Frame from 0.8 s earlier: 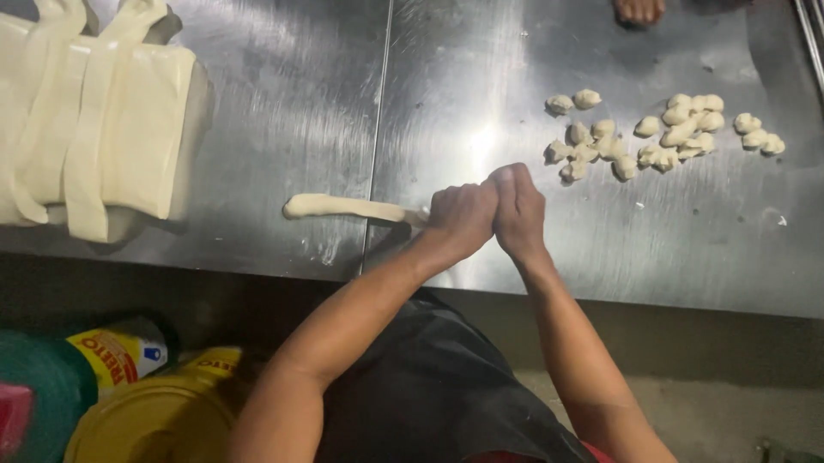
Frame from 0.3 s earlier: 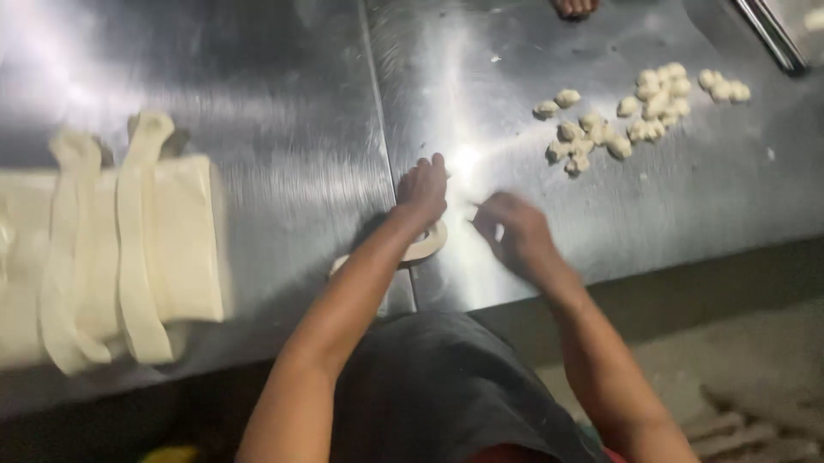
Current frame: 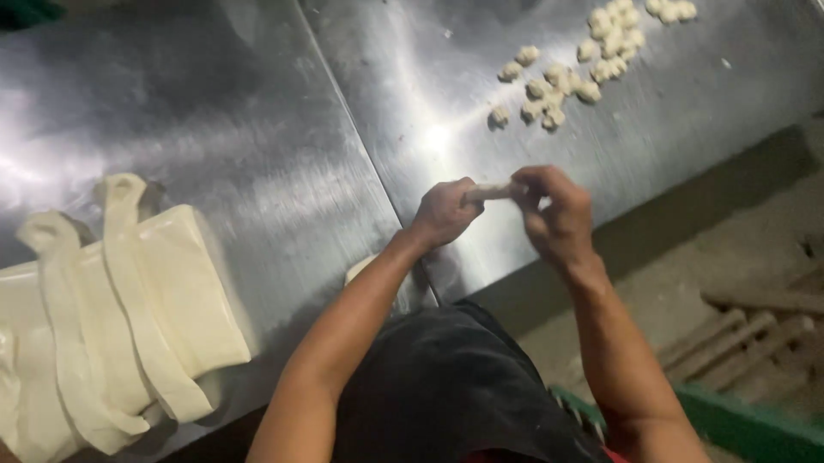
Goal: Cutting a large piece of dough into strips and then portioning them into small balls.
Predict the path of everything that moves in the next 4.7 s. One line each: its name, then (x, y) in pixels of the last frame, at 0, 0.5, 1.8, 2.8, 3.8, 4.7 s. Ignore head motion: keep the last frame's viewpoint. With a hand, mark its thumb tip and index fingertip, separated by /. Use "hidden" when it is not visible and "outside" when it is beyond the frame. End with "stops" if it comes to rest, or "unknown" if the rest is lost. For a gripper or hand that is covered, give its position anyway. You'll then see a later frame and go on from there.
rolled dough rope: (418, 238) (424, 240) (383, 253) (451, 217) (436, 246) (446, 244)
left hand: (484, 203)/(482, 184) (509, 193)/(506, 198) (447, 184)/(443, 186) (520, 165)/(514, 168) (420, 246)/(402, 263) (480, 237)/(470, 230)
right hand: (509, 190)/(510, 178) (535, 187)/(529, 207) (475, 219)/(476, 238) (536, 144)/(527, 165) (619, 35)/(625, 39) (468, 221)/(471, 197)

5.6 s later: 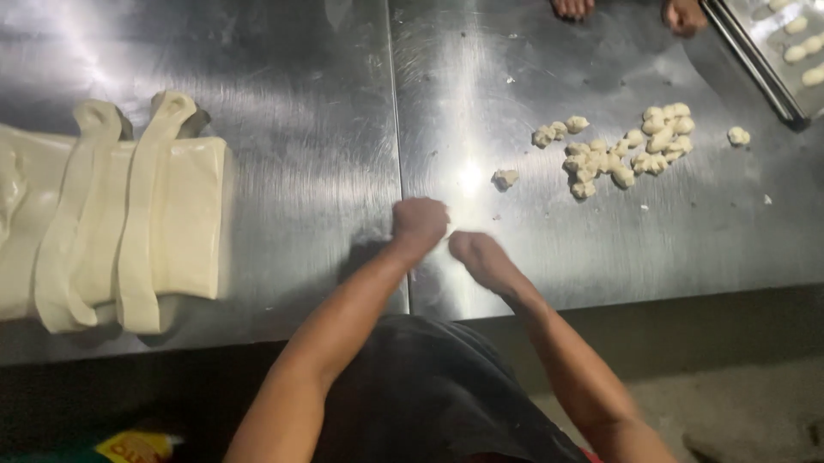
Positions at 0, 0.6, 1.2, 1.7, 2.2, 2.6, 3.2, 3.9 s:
rolled dough rope: (431, 229) (431, 218) (490, 230) (482, 245) (507, 241) (514, 212) (447, 221) (438, 227)
small dough ball: (505, 179) (505, 179) (567, 163) (574, 170) stops
left hand: (441, 214)/(434, 217) (506, 264)/(496, 209) (465, 267)/(461, 220) (449, 249)/(453, 239) (501, 253)/(505, 224) (505, 189)/(472, 152) (486, 238)/(486, 224) (514, 231)/(508, 231)
right hand: (464, 237)/(461, 250) (572, 161)/(571, 155) (558, 180)/(571, 158) (507, 261)/(502, 247) (499, 253)/(507, 228) (534, 209)/(565, 185) (489, 223)/(498, 205) (533, 210)/(527, 223)

